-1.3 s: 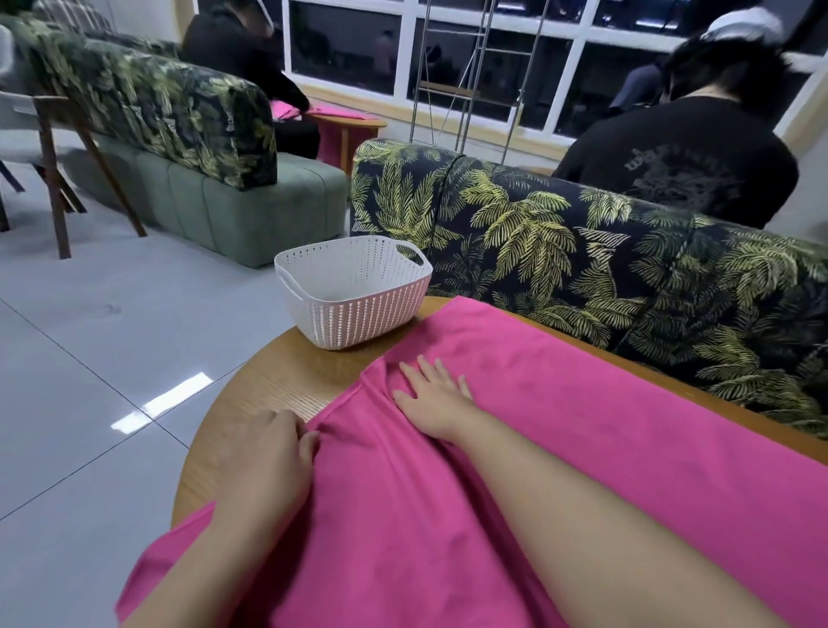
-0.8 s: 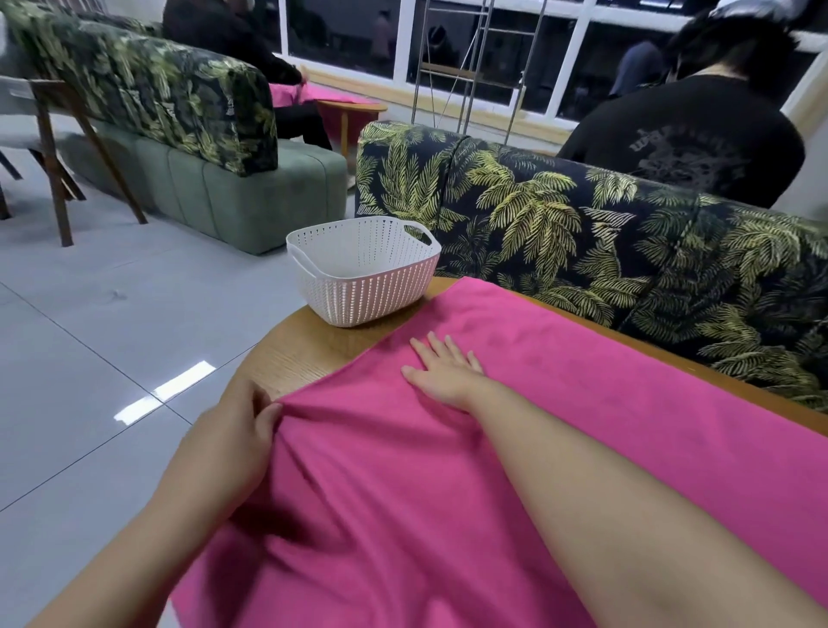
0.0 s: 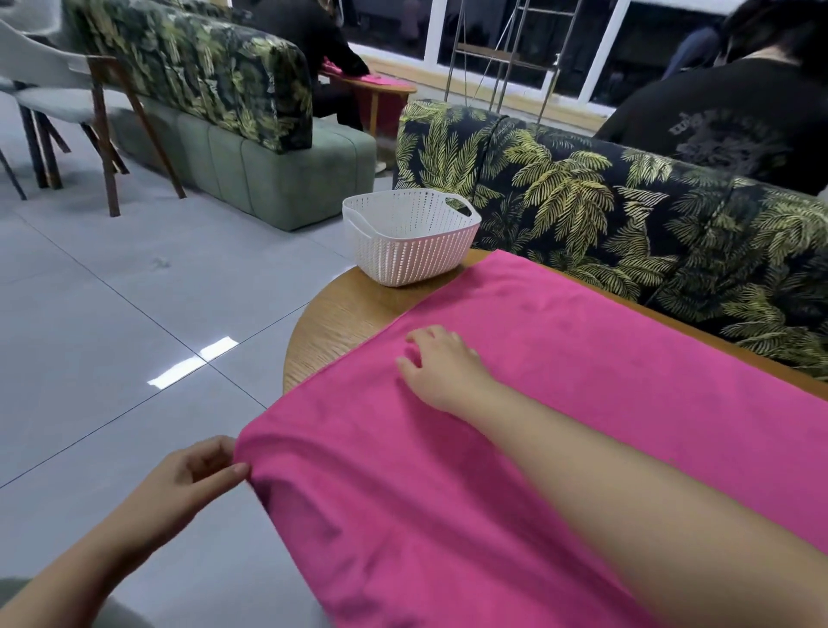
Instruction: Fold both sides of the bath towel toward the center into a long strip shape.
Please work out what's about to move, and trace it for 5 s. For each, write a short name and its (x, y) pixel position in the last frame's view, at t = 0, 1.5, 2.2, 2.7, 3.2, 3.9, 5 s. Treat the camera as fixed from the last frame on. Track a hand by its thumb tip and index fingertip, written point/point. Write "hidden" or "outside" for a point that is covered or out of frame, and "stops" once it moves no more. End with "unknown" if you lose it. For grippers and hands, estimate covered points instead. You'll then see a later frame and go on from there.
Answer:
pink bath towel: (543, 388) (603, 411) (693, 445) (728, 466) (713, 484) outside (762, 542)
left hand: (261, 473)/(261, 469) (585, 343)/(569, 315) (667, 377)/(657, 339) (701, 398)/(675, 357) (694, 392)/(684, 363) outside (304, 427)/(270, 399)
right hand: (399, 355)/(409, 335) (611, 330)/(613, 315) (781, 440)/(800, 421) (818, 450)/outside (824, 433)/outside outside (688, 600)/(665, 537)

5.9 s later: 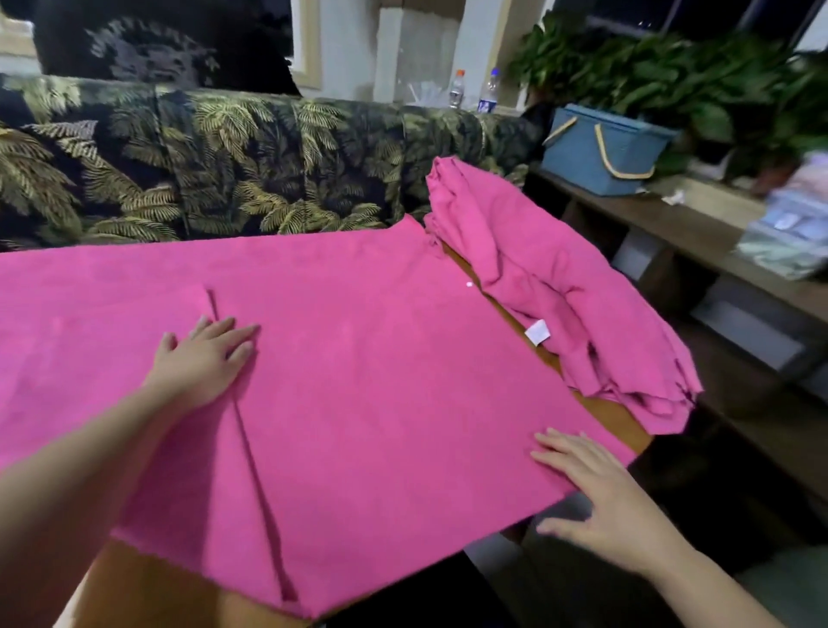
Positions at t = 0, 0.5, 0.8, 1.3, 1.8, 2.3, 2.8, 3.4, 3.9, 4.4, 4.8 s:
pink bath towel: (310, 382) (308, 376) (284, 367) (265, 338) (257, 341) (270, 396) (272, 446) (282, 421) (293, 401) (280, 402) (321, 390)
left hand: (248, 342)/(255, 323) (244, 339)/(252, 324) (251, 339)/(252, 317) (191, 298)/(177, 293) (188, 296)/(179, 304) (181, 370)/(168, 377) (185, 427)/(171, 433) (138, 290)/(130, 307) (148, 323)/(137, 330) (97, 328)/(116, 315) (306, 353)/(293, 349)
right hand: (531, 522)/(520, 452) (577, 472)/(552, 450) (483, 340)/(471, 332) (290, 279)/(302, 278) (311, 273)/(315, 264) (338, 325)/(341, 306) (354, 364)/(355, 336) (352, 363)/(351, 337) (412, 268)/(417, 271) (416, 294)/(422, 294) (425, 278)/(427, 285)

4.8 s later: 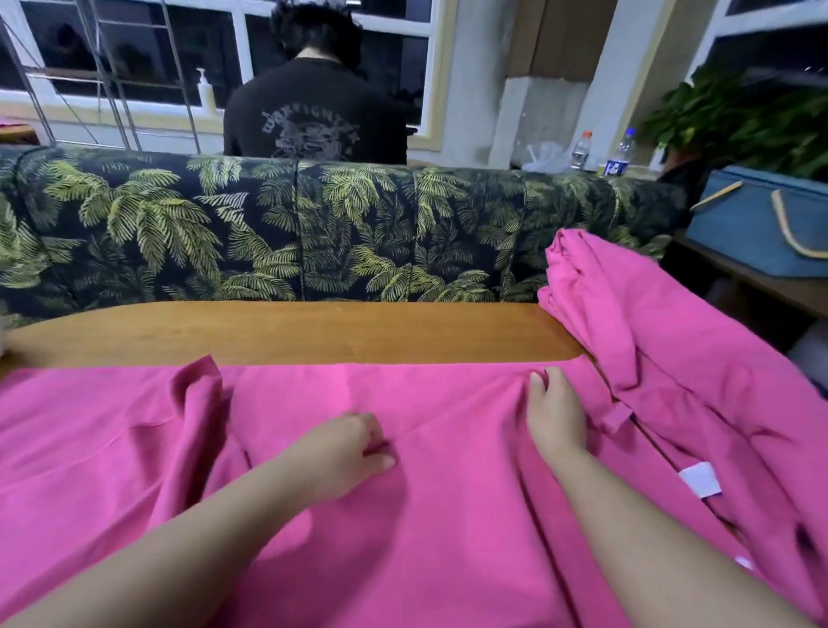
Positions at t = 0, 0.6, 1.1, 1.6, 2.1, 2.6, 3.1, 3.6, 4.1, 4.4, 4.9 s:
pink bath towel: (401, 499) (404, 512) (453, 430) (458, 439) (457, 434) (460, 443) (453, 446) (407, 422) (527, 488) (536, 492) (528, 498)
left hand: (391, 454)/(378, 444) (406, 424)/(397, 435) (435, 317)/(423, 327) (414, 359)/(405, 367) (409, 346)/(405, 362) (416, 359)/(410, 367) (423, 356)/(402, 361) (575, 397)/(572, 371) (612, 416)/(606, 383) (611, 416)/(605, 383) (617, 417)/(608, 381)
right hand: (538, 375)/(540, 381) (601, 375)/(594, 369) (610, 318)/(613, 321) (581, 354)/(583, 363) (599, 353)/(599, 357) (591, 357)/(598, 364) (606, 367)/(601, 361) (598, 367)/(619, 356) (669, 494)/(686, 435) (739, 555)/(761, 486) (739, 610)/(726, 577)

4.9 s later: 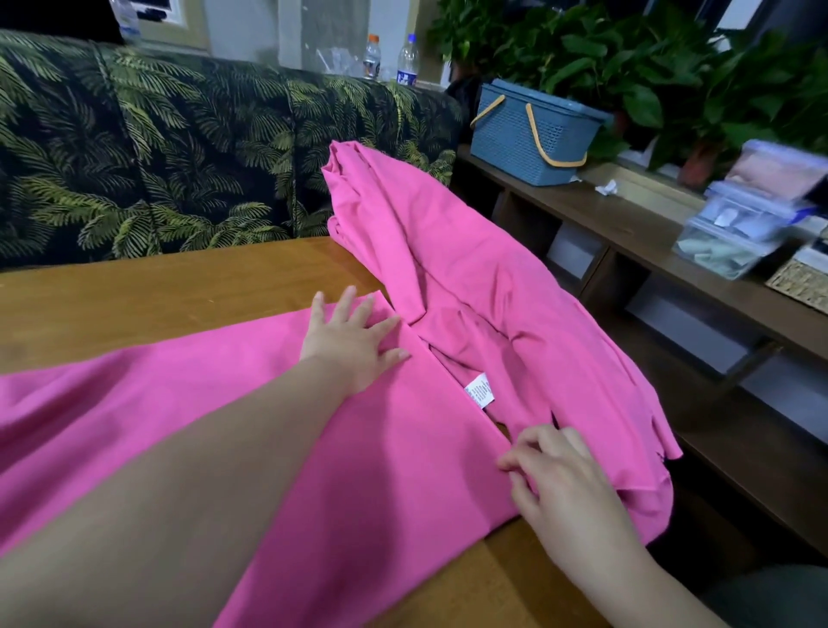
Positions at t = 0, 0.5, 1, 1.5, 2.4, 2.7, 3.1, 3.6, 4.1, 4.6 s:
pink bath towel: (323, 466) (110, 527) outside (4, 573) outside outside outside outside outside outside
left hand: (407, 348)/(399, 311) (421, 554)/(422, 459) (142, 483)/(139, 423) outside outside outside outside outside outside outside
right hand: (512, 497)/(500, 476) (435, 460)/(437, 402) (195, 454)/(213, 379) (97, 409)/(125, 367) (5, 430)/(53, 366) (10, 430)/(52, 365) (8, 430)/(51, 367) (37, 420)/(97, 358) (25, 426)/(69, 366) outside

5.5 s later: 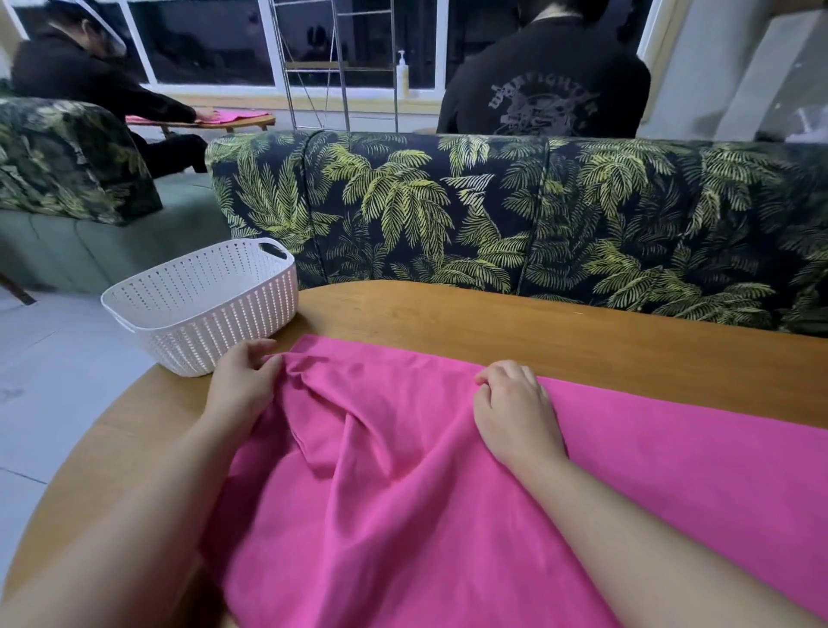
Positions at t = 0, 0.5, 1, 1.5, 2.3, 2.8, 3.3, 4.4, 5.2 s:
pink bath towel: (505, 505) (498, 500) (506, 504) (520, 494) (549, 501) (554, 511) (538, 502) (506, 505) (588, 570)
left hand: (279, 357)/(274, 346) (309, 322)/(312, 301) (303, 343)/(297, 331) (277, 387)/(272, 370) (284, 450)/(260, 431) (224, 479)/(223, 442) (177, 499)/(144, 479) (347, 419)/(337, 378) outside/(415, 565)
right hand: (485, 384)/(476, 379) (488, 390)/(482, 377) (498, 375)/(490, 370) (493, 362)/(496, 365) (399, 450)/(405, 409) (399, 451)/(405, 411) (398, 452)/(406, 412) (512, 416)/(516, 381) (415, 624)/(422, 519)

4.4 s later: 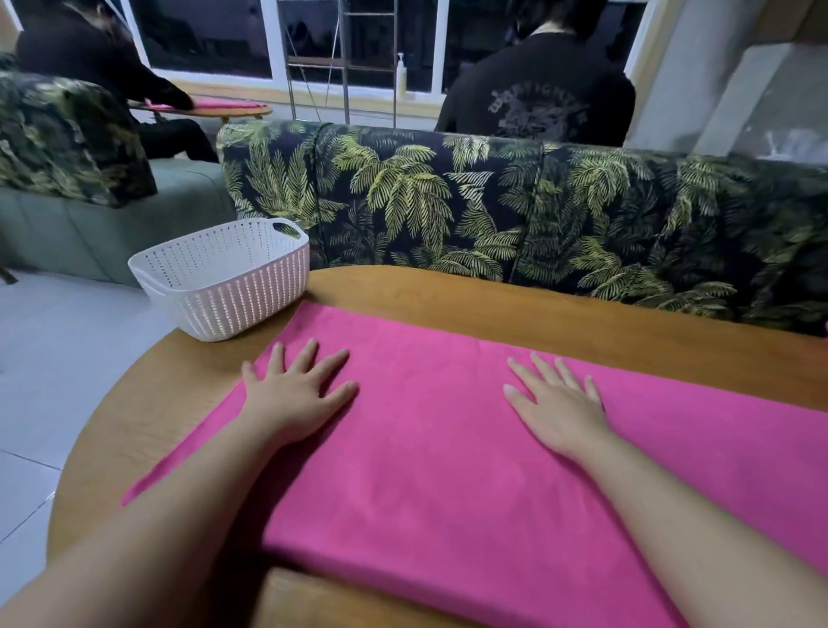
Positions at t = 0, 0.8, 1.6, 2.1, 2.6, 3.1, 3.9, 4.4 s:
pink bath towel: (498, 460) (571, 490) (611, 516) (612, 531) (584, 489) (573, 480) (641, 496) (658, 433)
left hand: (358, 382)/(347, 347) (398, 587)/(426, 492) outside/(599, 516) outside/(615, 551) (679, 531)/(649, 468) (776, 596)/(689, 478) outside (693, 360)/(694, 374)
right hand: (506, 383)/(509, 355) (425, 540)/(429, 461) (615, 608)/(609, 515) outside (798, 580)/(796, 510) outside outside outside

